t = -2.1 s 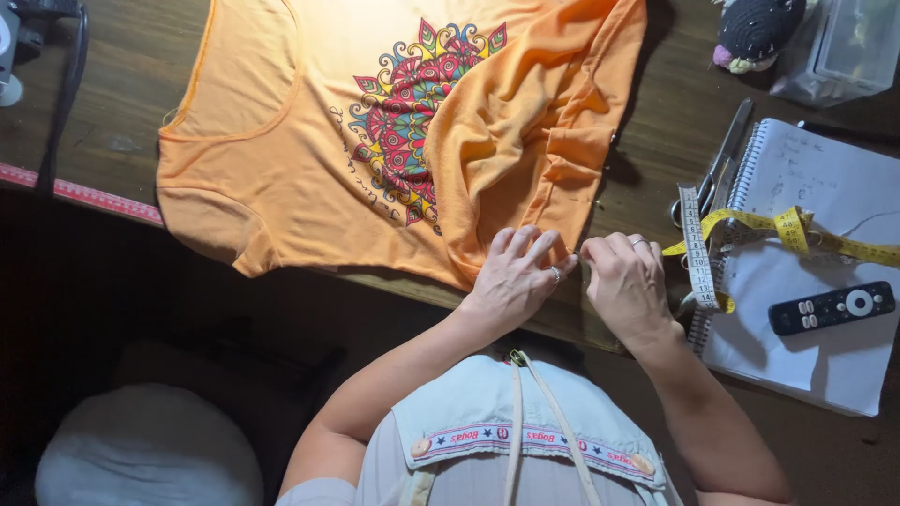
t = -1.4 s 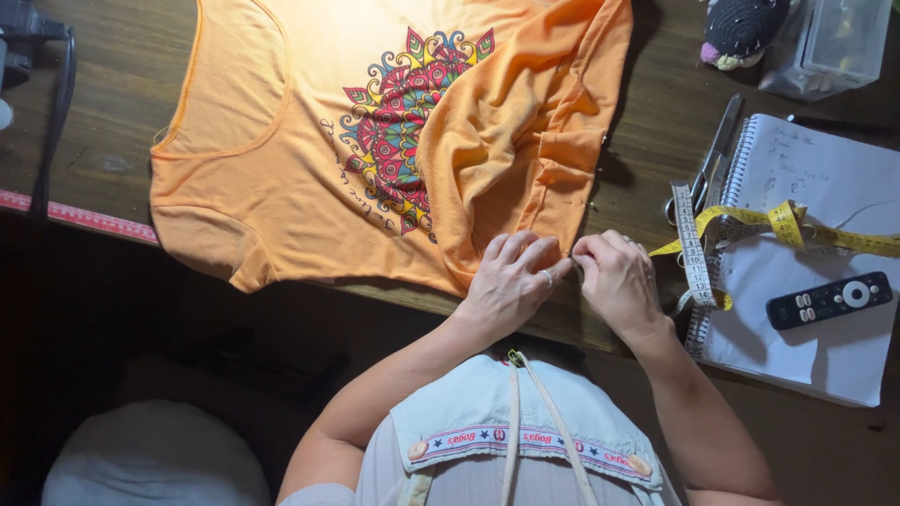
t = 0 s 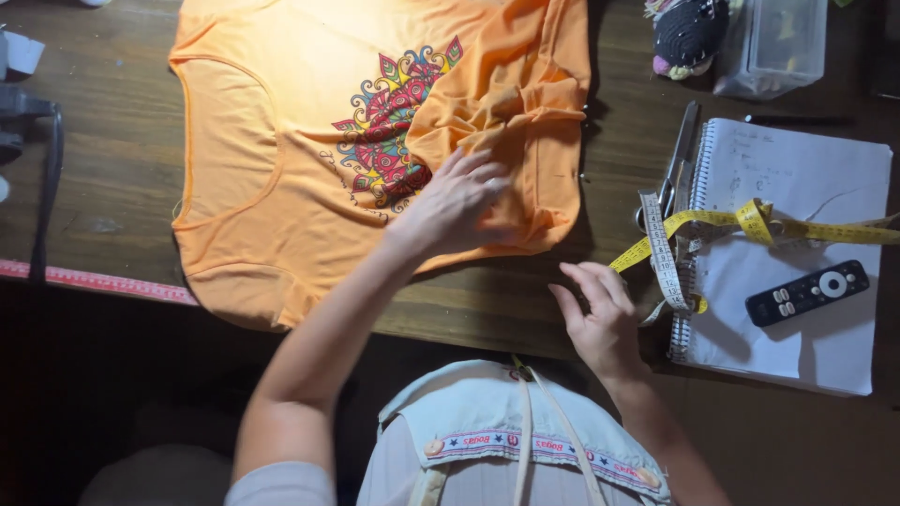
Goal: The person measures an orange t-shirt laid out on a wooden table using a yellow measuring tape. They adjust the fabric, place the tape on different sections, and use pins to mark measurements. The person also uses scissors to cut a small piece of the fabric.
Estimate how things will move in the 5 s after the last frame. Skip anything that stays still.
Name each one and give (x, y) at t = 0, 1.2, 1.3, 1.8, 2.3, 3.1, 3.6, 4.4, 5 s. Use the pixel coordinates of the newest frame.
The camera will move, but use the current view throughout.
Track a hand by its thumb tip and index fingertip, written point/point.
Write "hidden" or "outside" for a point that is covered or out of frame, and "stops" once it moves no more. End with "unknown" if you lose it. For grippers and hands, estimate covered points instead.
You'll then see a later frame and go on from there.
orange t-shirt with mandala print: (380, 148) (382, 153) (385, 153) (388, 148) (383, 163) (404, 105) (406, 133) (397, 158) (396, 158)
left hand: (511, 243)/(512, 184) (532, 276)/(523, 263) (526, 271)/(523, 261) (485, 222)/(508, 201) (489, 246)/(485, 231) (474, 228)/(496, 157) (517, 296)/(505, 282) (465, 267)/(473, 199) (542, 248)/(517, 238)
right hand: (552, 285)/(562, 267) (546, 271)/(566, 250) (535, 278)/(561, 255) (605, 268)/(599, 253) (560, 269)/(553, 267) (577, 157)/(589, 153) (539, 179)/(543, 146) (559, 279)/(559, 261) (537, 289)/(528, 278)

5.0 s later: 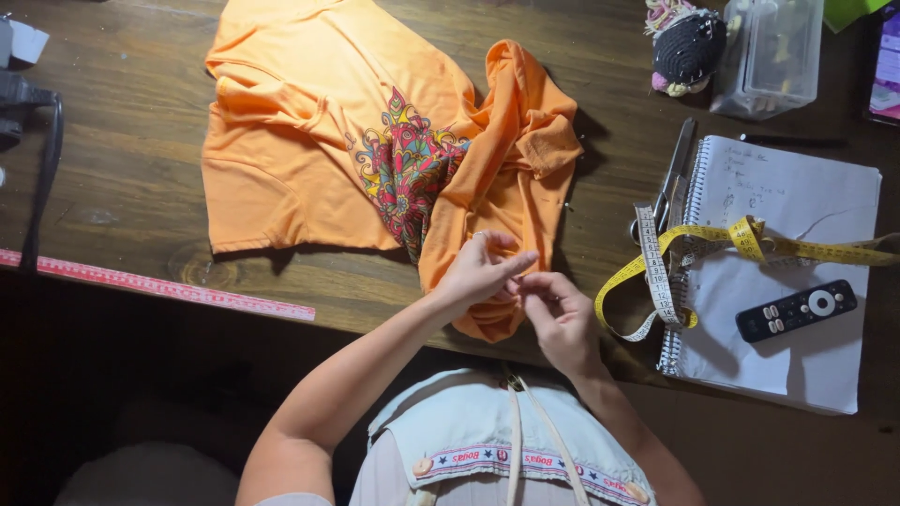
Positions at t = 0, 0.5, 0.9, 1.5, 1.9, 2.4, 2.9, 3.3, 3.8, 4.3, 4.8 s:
orange t-shirt with mandala print: (394, 162) (394, 160) (395, 155) (402, 174) (405, 164) (380, 166) (321, 149) (324, 145) (329, 148) (321, 145) (332, 149)
yellow and white measuring tape: (717, 236) (717, 236) (717, 236) (717, 236) (717, 236) (696, 233) (669, 233) (564, 242) (560, 244) (536, 255) (507, 248)
left hand: (536, 256)/(511, 245) (546, 288)/(514, 258) (517, 279)/(513, 267) (502, 277)/(489, 285) (507, 271)/(512, 264) (491, 271)/(504, 218) (402, 282)/(433, 228) (395, 257)/(389, 209) (376, 248)/(363, 259) (367, 254)/(363, 225) (374, 256)/(368, 235)
right hand: (529, 296)/(520, 285) (581, 272)/(569, 245) (521, 227)/(514, 187) (522, 229)/(516, 179) (565, 217)/(564, 197) (630, 241)/(647, 235) (641, 241)/(641, 233) (426, 260)/(427, 255) (434, 257)/(435, 254) (416, 263)/(422, 259) (376, 260)/(379, 257)

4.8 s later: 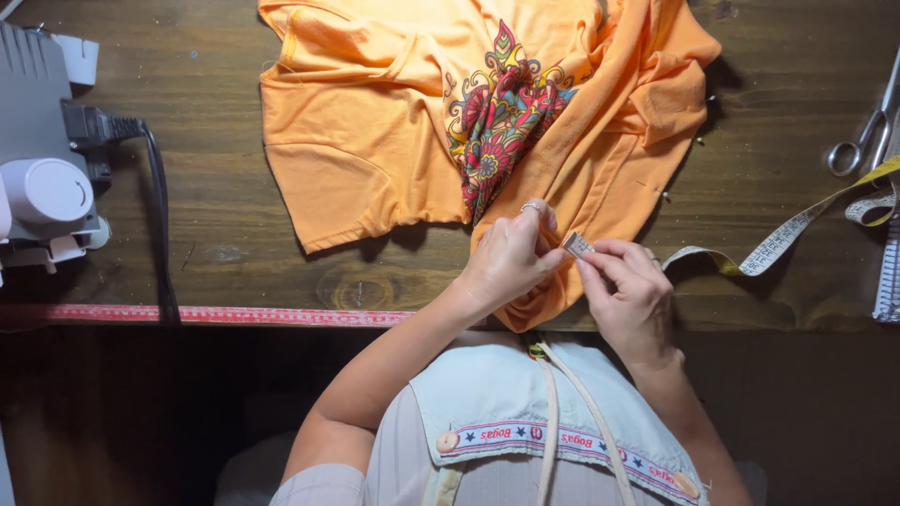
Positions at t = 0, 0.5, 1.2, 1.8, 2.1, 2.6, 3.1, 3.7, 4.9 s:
orange t-shirt with mandala print: (488, 134) (492, 137) (497, 137) (497, 135) (503, 137) (501, 138) (500, 139) (498, 143) (501, 154)
yellow and white measuring tape: (787, 235) (800, 237) (816, 247) (837, 244) (844, 247) (840, 245) (832, 245) (826, 249) (824, 262)
left hand: (562, 252)/(548, 229) (575, 243)/(562, 243) (587, 246)/(569, 243) (586, 247)/(567, 247) (593, 249)/(575, 246) (592, 244)/(579, 250) (588, 262)/(575, 264) (573, 258)/(557, 252) (604, 295)/(597, 291)
right hand: (578, 261)/(582, 257) (588, 257)/(588, 251) (594, 259)/(595, 254) (627, 284)/(631, 276) (626, 283)/(632, 277) (632, 287)/(637, 275) (621, 290)/(633, 270) (611, 298)/(621, 275) (603, 284)/(604, 277)

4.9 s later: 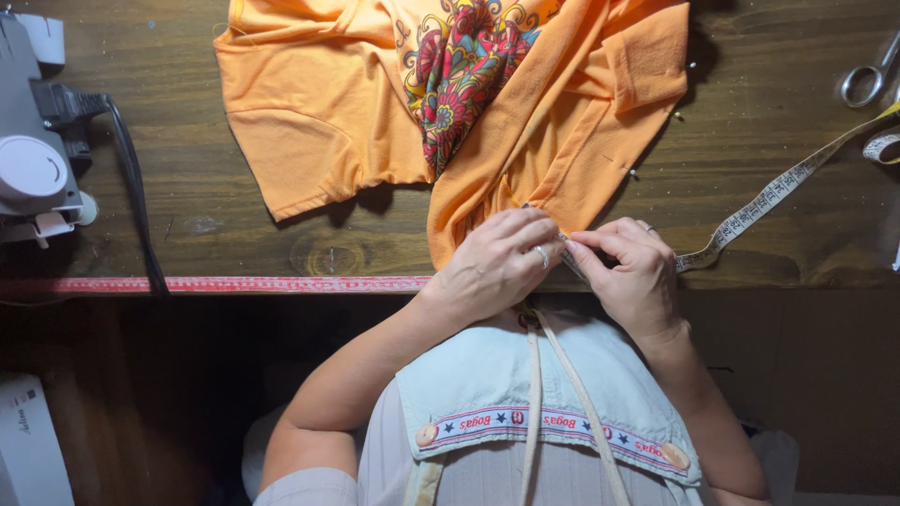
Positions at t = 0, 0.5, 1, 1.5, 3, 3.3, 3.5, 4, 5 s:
orange t-shirt with mandala print: (453, 105) (452, 105) (449, 107) (451, 103) (455, 82) (453, 86) (458, 95) stops
yellow and white measuring tape: (766, 197) (762, 200) (761, 200) (845, 164) stops
left hand: (564, 252)/(559, 248) (555, 260)/(558, 244) (548, 263)/(551, 246) (553, 268)/(554, 246) (558, 260)/(572, 241) (551, 268)/(576, 238) (554, 270)/(581, 242) (551, 278)/(580, 253) (554, 281)/(570, 248)
right hand: (570, 241)/(571, 234) (581, 250)/(575, 233) (594, 255)/(603, 235) (580, 253)/(568, 226) outside unknown

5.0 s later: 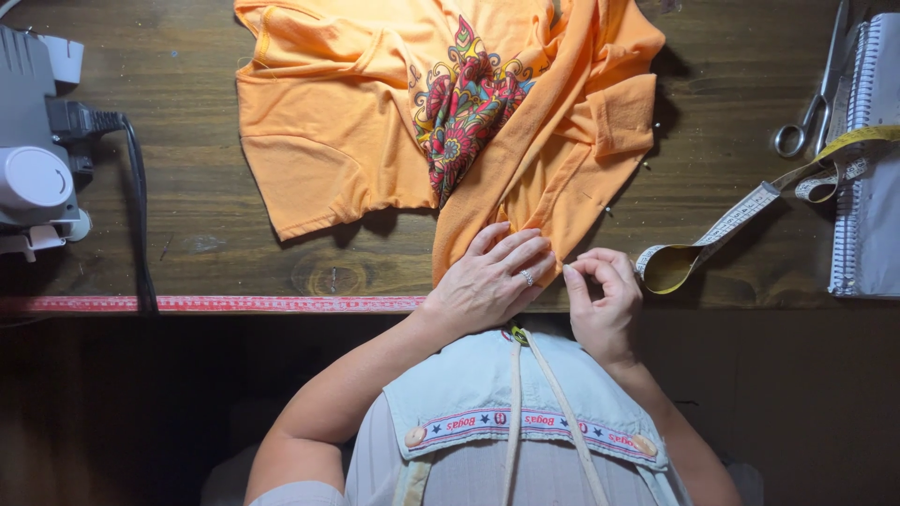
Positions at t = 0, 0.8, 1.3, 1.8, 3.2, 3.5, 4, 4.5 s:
orange t-shirt with mandala print: (453, 124) (453, 80) (473, 65) (474, 62) (480, 85) (474, 83) (458, 81) (489, 90)
ball-head sewing pin: (562, 264) (598, 216) (689, 90) stops
left hand: (542, 289)/(556, 258) (634, 178)/(643, 113) (538, 167)/(565, 138) (475, 59)/(487, 60) (430, 127)/(414, 133) (476, 136)/(461, 127) (500, 229)/(493, 202) (532, 313)/(515, 304)

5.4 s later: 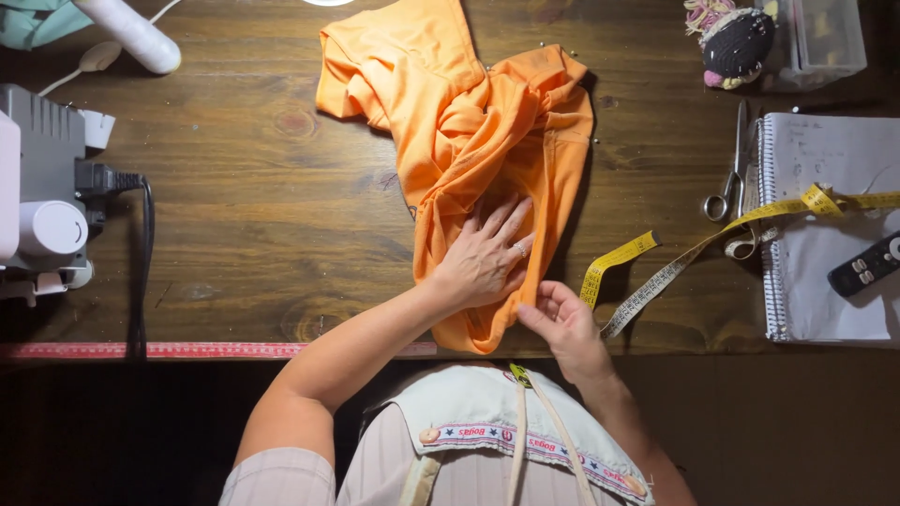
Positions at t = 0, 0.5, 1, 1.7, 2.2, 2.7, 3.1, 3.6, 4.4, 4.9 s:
yellow and white measuring tape: (710, 242) (710, 242) (710, 242) (710, 242) (710, 242) (702, 245) (697, 250) stops
left hand: (528, 274)/(543, 232) (548, 299)/(571, 262) (485, 245)/(500, 218) (510, 214)/(510, 208) (583, 222)/(584, 166) (573, 301)/(569, 238) (571, 287)/(556, 252) (549, 274)/(543, 265) (573, 302)/(545, 224) (575, 308)/(558, 227)
right hand: (519, 303)/(524, 290) (529, 304)/(537, 296) (530, 307)/(527, 284) (532, 249)/(548, 210) (573, 275)/(587, 266) (611, 250)/(626, 244) (579, 226)/(570, 218) (562, 231)/(560, 217) (565, 228)/(565, 215) (578, 231)/(581, 219)

